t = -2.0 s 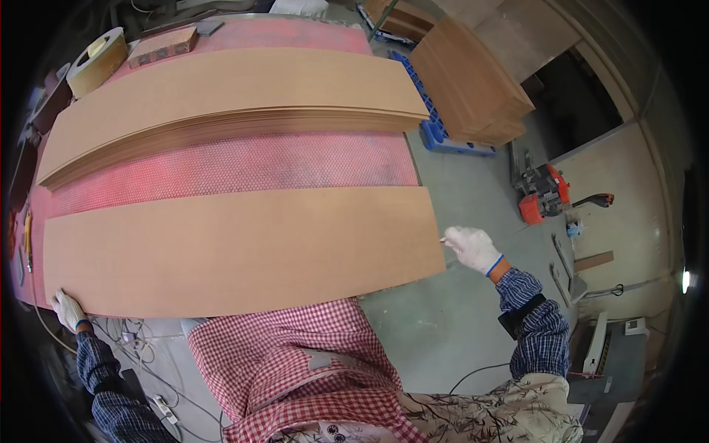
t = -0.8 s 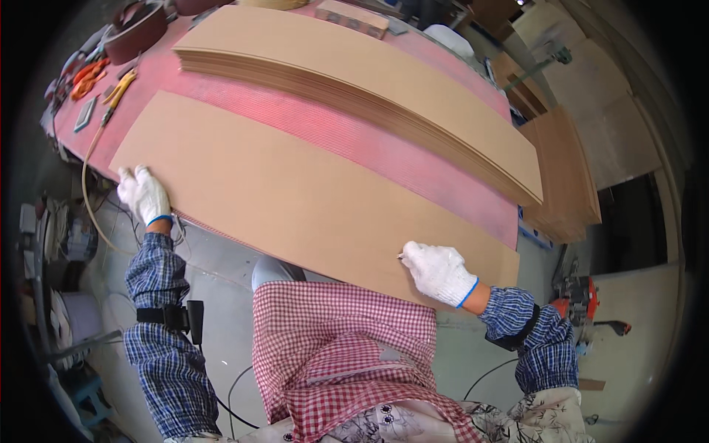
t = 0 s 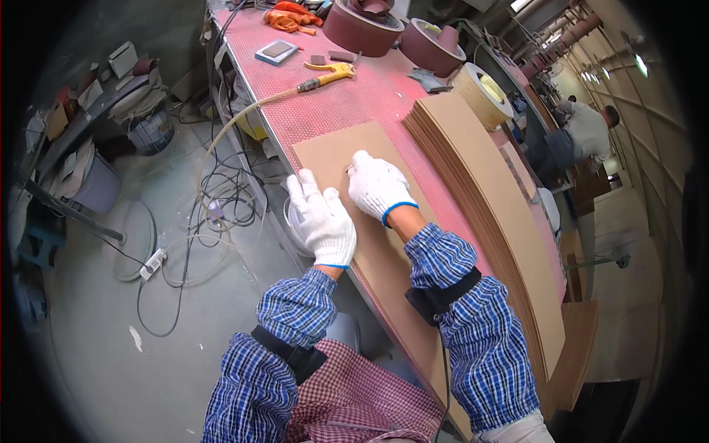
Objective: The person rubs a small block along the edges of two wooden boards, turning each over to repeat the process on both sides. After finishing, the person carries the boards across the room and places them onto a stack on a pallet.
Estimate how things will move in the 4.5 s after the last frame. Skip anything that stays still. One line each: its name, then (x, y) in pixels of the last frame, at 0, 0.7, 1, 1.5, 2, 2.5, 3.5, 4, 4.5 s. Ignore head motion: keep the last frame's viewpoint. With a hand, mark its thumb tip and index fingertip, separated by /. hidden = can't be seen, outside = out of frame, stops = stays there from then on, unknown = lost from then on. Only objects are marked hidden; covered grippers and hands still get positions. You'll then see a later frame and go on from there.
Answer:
small sanding block: (348, 169) (381, 221) (434, 333) (472, 407) (478, 442) (485, 431) (480, 440) (477, 434) (459, 403)
long thin wooden board: (388, 249) (393, 268) (394, 269) (400, 304) (393, 312) (382, 302) (382, 300) (377, 300) (406, 308)
left hand: (330, 192)/(303, 173) (327, 183)/(303, 166) (312, 173)/(289, 155) (309, 177)/(295, 165) (298, 160)/(282, 147) (279, 150)/(269, 141) (276, 146)/(268, 136) (268, 150)/(267, 138) (310, 181)/(297, 164)
right hand: (355, 172)/(362, 170) (389, 225)/(392, 222) (440, 339)/(441, 334) (473, 412)/(474, 411) outside (485, 435)/(487, 434) outside (477, 438)/(479, 438) (461, 408)/(464, 407)

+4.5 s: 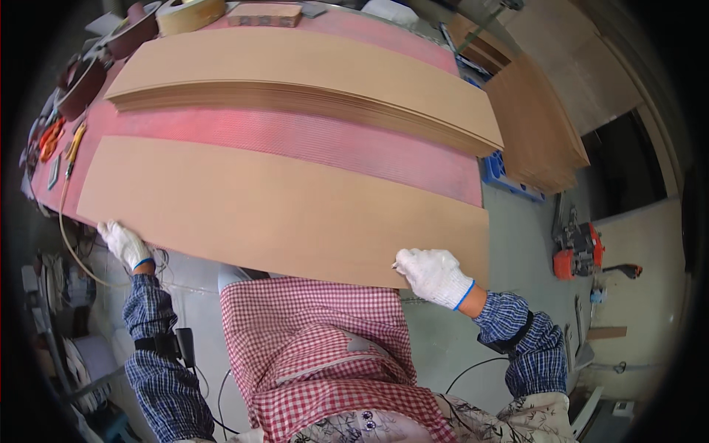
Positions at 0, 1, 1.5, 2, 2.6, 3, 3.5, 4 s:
small sanding block: (395, 266) (103, 198) (90, 191) (227, 230) (444, 268) (477, 284) (467, 298) (442, 315)
long thin wooden board: (282, 213) (167, 209) (158, 198) (191, 205) (287, 209) (300, 218) (321, 221) (293, 256)
left hand: (109, 221)/(102, 218) (130, 222)/(115, 223) (135, 217)/(115, 221) (123, 221)/(107, 223) (108, 221)/(102, 220) (114, 203)/(99, 195) (277, 184)/(267, 156) (195, 254)/(157, 232)
right hand: (403, 270)/(407, 265) (103, 197)/(111, 187) (87, 189)/(93, 181) (233, 233)/(238, 222) (450, 273)/(453, 270) (478, 285)/(482, 283) (472, 298)/(467, 300) (442, 319)/(438, 319)

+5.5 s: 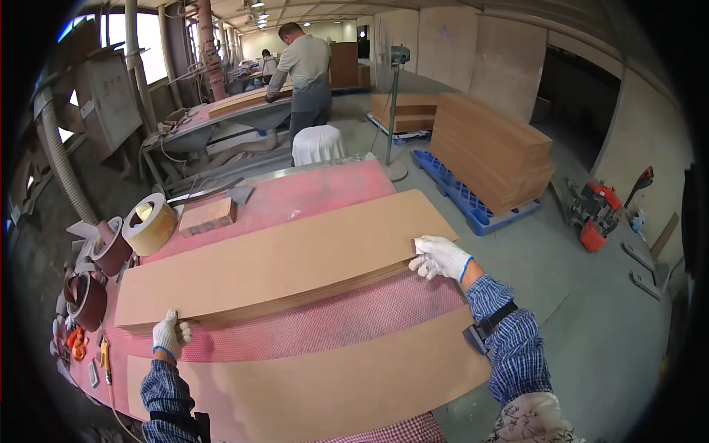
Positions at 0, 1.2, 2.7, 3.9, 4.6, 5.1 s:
small sanding block: (417, 246) (461, 298) (386, 321) (467, 296) (344, 339) (204, 361)
long thin wooden board: (290, 260) (278, 240) stops
long thin wooden board: (316, 390) (324, 382) (301, 383) (320, 384) (269, 386) (230, 386)
left hand: (170, 309)/(178, 318) (149, 407)/(142, 408) (153, 412)/(151, 415) (145, 413)/(139, 414) (156, 414)/(148, 412) (165, 411)/(155, 411)
right hand: (415, 244)/(416, 250) (465, 299)/(469, 297) (395, 322)/(395, 319) (476, 295)/(474, 292) (351, 340)/(352, 335) (206, 359)/(209, 353)

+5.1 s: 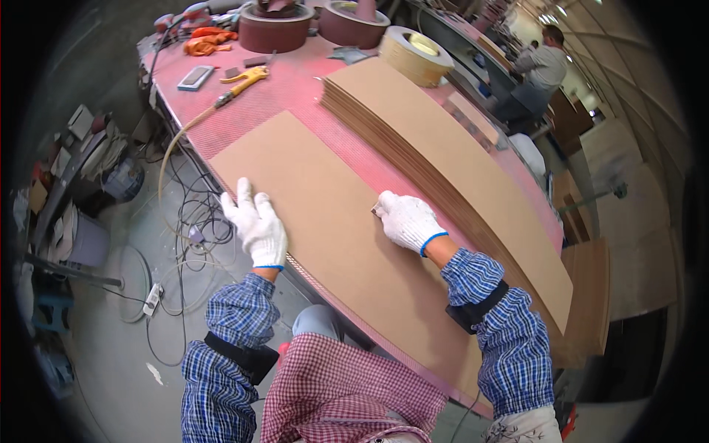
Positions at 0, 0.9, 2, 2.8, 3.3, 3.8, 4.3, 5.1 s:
small sanding block: (374, 210) (308, 145) (514, 369) (520, 375) (488, 334) (521, 374) (503, 358) (522, 382)
long thin wooden board: (349, 244) (335, 228) (377, 302) (369, 305) (366, 299) (367, 305) (366, 305) (371, 300)
left hand: (261, 197)/(242, 182) (266, 201)/(248, 186) (221, 171)/(212, 161) (214, 164)/(203, 154) (217, 167)/(206, 159) (212, 162)/(201, 153) stops
right hand: (384, 214)/(386, 210) (313, 144)/(320, 141) (517, 374)/(516, 371) (523, 380)/(522, 377) (496, 342)/(494, 338) (523, 379)/(524, 377) (507, 364)/(507, 361) (523, 386)/(524, 385)

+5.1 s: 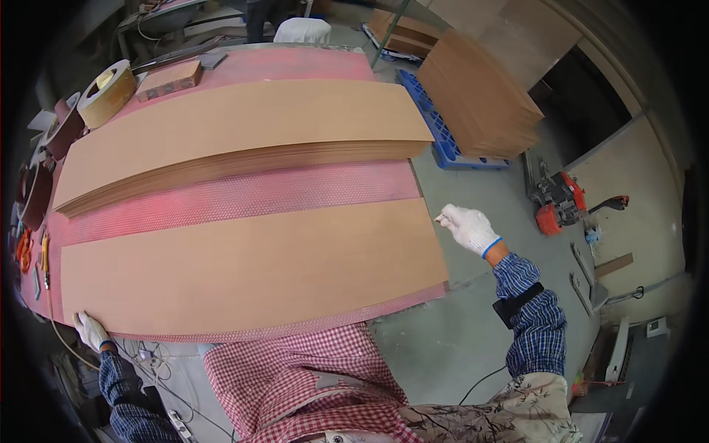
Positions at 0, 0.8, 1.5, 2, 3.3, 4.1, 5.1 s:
small sanding block: (439, 218) (392, 231) (235, 245) (111, 257) (222, 247) (436, 225) (328, 237)
long thin wooden board: (257, 272) (255, 277) (186, 274) (128, 289) (173, 276) (258, 271) (252, 268)
left hand: (79, 310)/(75, 311) (78, 313)/(75, 311) (90, 304)/(82, 310) (94, 303)/(85, 311) (88, 305)/(81, 312) (79, 311)/(73, 317) (75, 311)/(70, 316)
right hand: (443, 221)/(446, 218) (403, 235)/(399, 230) (241, 246)/(246, 238) (110, 257)/(117, 247) (229, 247)/(232, 239) (445, 228)/(444, 225) (339, 239)/(339, 234)

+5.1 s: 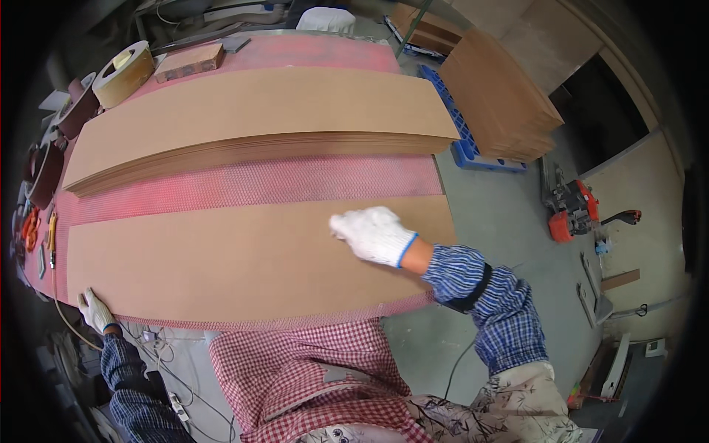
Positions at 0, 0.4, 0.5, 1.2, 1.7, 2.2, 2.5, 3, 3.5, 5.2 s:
small sanding block: (335, 233) (435, 220) (455, 229) (430, 238) (295, 250) (139, 253) (92, 254) (83, 254) (198, 252) (465, 242)
long thin wooden board: (264, 261) (268, 258) (266, 258) (268, 263) (219, 261) (143, 274) (129, 277) (127, 274) (167, 268) (269, 258)
left hand: (84, 289)/(79, 295) (85, 288)/(79, 294) (84, 288)/(78, 294) (84, 289)/(79, 294) (90, 290)/(83, 296) (100, 287)/(90, 294) (104, 285)/(94, 292) (103, 283)/(93, 291) (98, 284)/(90, 292) (83, 291)/(77, 296)
right hand: (346, 235)/(346, 230) (436, 224)/(439, 220) (458, 233)/(462, 229) (438, 243)/(438, 239) (305, 253)/(310, 247) (140, 254)/(147, 244) (90, 253)/(97, 243) (82, 252)/(87, 243) (202, 252)/(208, 243) (474, 246)/(476, 243)

